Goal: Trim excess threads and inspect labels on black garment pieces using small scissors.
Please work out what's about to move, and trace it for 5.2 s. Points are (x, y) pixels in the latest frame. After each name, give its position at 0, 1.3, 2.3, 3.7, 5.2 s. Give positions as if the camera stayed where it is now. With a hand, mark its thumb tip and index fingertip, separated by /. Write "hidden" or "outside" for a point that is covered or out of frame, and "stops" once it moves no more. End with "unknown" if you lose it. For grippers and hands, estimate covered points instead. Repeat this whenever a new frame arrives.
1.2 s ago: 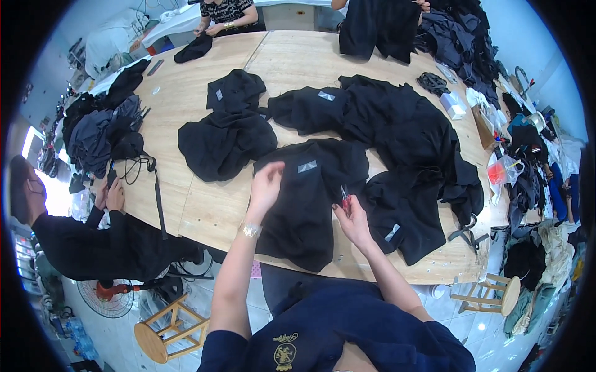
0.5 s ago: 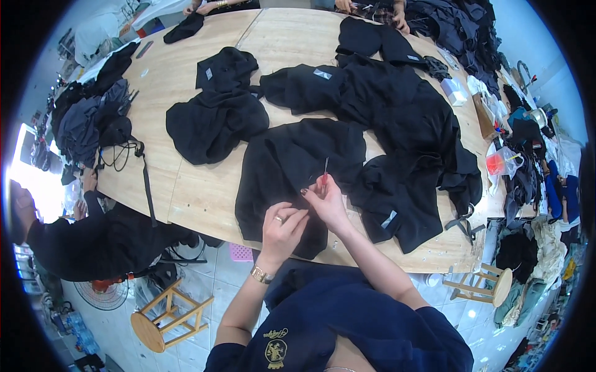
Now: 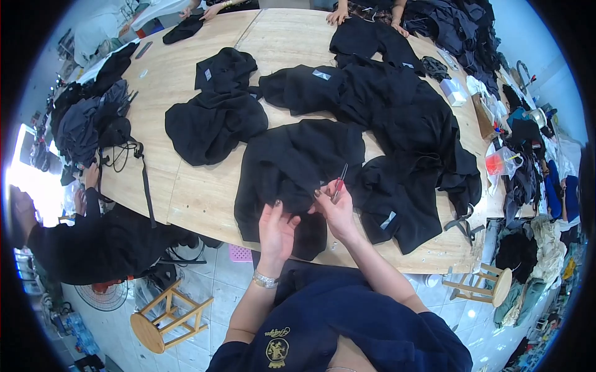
small red-handled scissors: (339, 184) (342, 188) (331, 197) (315, 202) (310, 207)
left hand: (278, 202)/(284, 197) (277, 172)/(280, 180) (286, 198)/(296, 198) (279, 199)/(290, 200) (290, 208)/(287, 205)
right hand: (317, 190)/(329, 191) (333, 197)/(340, 188) (314, 197)/(326, 197) (311, 212)/(321, 207) (307, 213)/(317, 208)

